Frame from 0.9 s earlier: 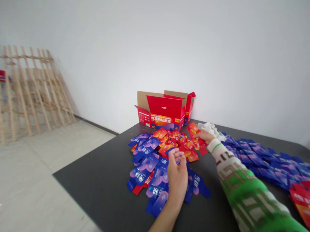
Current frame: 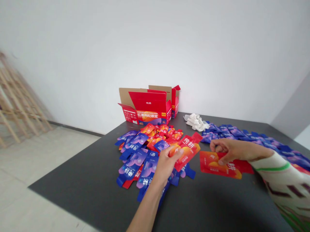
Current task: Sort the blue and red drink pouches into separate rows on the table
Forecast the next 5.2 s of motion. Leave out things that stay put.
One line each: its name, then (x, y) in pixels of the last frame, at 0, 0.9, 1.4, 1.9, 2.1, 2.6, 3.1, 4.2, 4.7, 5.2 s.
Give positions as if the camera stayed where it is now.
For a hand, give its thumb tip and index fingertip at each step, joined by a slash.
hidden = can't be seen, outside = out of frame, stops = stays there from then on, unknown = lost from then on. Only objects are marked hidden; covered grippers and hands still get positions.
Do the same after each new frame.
pair of red drink pouches: (186, 152) (199, 163) (213, 160) (245, 164) (255, 166) stops
blue drink pouch: hidden hidden hidden hidden hidden hidden hidden (195, 163) (191, 156) (189, 154)
left hand: (184, 149)/(184, 154) (197, 158)/(197, 155) (205, 166)/(205, 166) (202, 165)/(199, 158) (200, 165)/(197, 156) (188, 153)/(186, 146) (163, 146)/(160, 141) (202, 163)/(197, 162) (199, 158)/(192, 154) (199, 158)/(191, 153)
right hand: (221, 166)/(217, 157) (207, 152)/(209, 144) (214, 151)/(209, 152) unknown

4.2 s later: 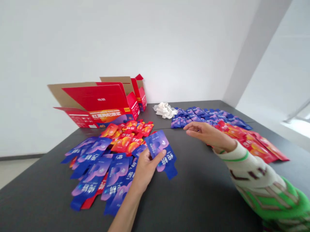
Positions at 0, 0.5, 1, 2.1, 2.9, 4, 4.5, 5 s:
blue drink pouch: (161, 152) (156, 147) (154, 146) (160, 146) (196, 166) (206, 103) hidden hidden
left hand: (166, 150)/(164, 151) (164, 147)/(158, 145) (163, 146)/(157, 144) (169, 146)/(161, 144) (196, 155)/(194, 155) (183, 152)/(180, 151) (142, 144)/(137, 141) (132, 148)/(129, 143)
right hand: (188, 132)/(186, 131) (227, 130)/(237, 127) (228, 135)/(236, 127) (265, 149)/(271, 145) (203, 166)/(193, 164) (200, 99)/(205, 103) (166, 135)/(164, 135) unknown

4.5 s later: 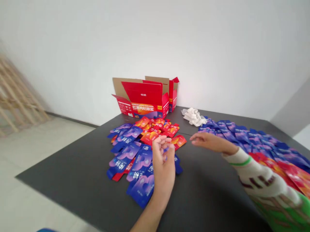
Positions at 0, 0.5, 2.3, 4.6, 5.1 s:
small stack of blue drink pouches: (174, 164) hidden (180, 156) hidden hidden
left hand: (173, 144)/(168, 139) (161, 144)/(159, 138) (175, 151)/(171, 142) (180, 156)/(180, 150) (178, 158)/(180, 150)

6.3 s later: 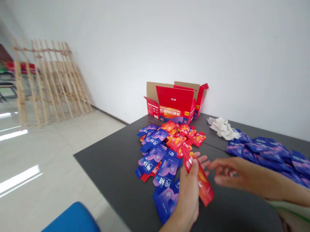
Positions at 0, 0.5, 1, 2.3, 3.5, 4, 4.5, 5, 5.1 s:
red drink pouch: (200, 177) (190, 171) (193, 179) (228, 201) (303, 153) outside outside (282, 193) (283, 192)
red drink pouch: (184, 150) (186, 147) hidden (225, 192) (291, 152) outside outside (283, 193) (283, 193)
left hand: (196, 157)/(197, 154) (178, 151)/(186, 151) (186, 150)/(191, 152) (220, 171)/(220, 170) (213, 163)/(209, 159) (222, 168)/(209, 162) (220, 168)/(209, 161) (217, 169)/(210, 163) (216, 169)/(210, 163)
right hand: (211, 180)/(205, 171) (177, 145)/(180, 147) unknown

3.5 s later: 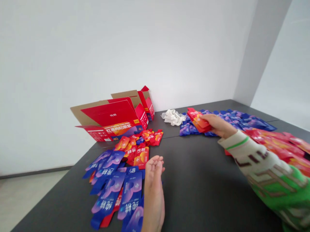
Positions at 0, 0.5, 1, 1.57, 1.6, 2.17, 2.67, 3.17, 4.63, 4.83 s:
red drink pouch: (199, 121) (214, 121) (225, 122) (213, 146) (213, 145) (209, 149) stops
red drink pouch: (200, 121) (214, 121) (226, 122) (213, 146) (213, 145) (209, 149) stops
pair of red drink pouches: (155, 138) (155, 138) (155, 138) (155, 138) (155, 138) (155, 139) (158, 139) (159, 173) (169, 182) (167, 180)
left hand: (158, 161)/(158, 157) (167, 160)/(162, 158) (166, 160)/(162, 158) (164, 163)/(161, 160) (164, 163)/(161, 160) (150, 165)/(149, 162) (151, 165)/(150, 161) (175, 169)/(172, 159) (174, 167)/(171, 155) (171, 165)/(167, 153)

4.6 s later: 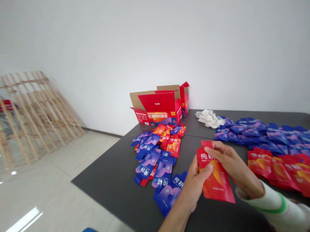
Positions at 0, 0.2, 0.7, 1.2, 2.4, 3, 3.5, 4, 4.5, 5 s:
pair of red drink pouches: (214, 174) (213, 172) (211, 165) hidden (229, 156) stops
red drink pouch: (173, 146) (173, 146) (173, 146) (173, 146) (177, 147) (169, 162) (169, 161) (165, 158) (175, 167) (182, 171)
red drink pouch: hidden hidden hidden hidden hidden hidden (179, 140) (177, 137) (186, 167) (185, 169)
left hand: (214, 164)/(209, 152) (210, 161)/(204, 149) (200, 158)/(198, 154) (200, 158)/(193, 152) (168, 146)/(166, 144) (170, 146)/(171, 148) (163, 144)/(166, 153) (158, 143)/(161, 155) (172, 145)/(177, 155) (178, 149)/(182, 157)
right hand: (204, 148)/(205, 151) (204, 149)/(204, 149) (210, 154)/(206, 152) unknown

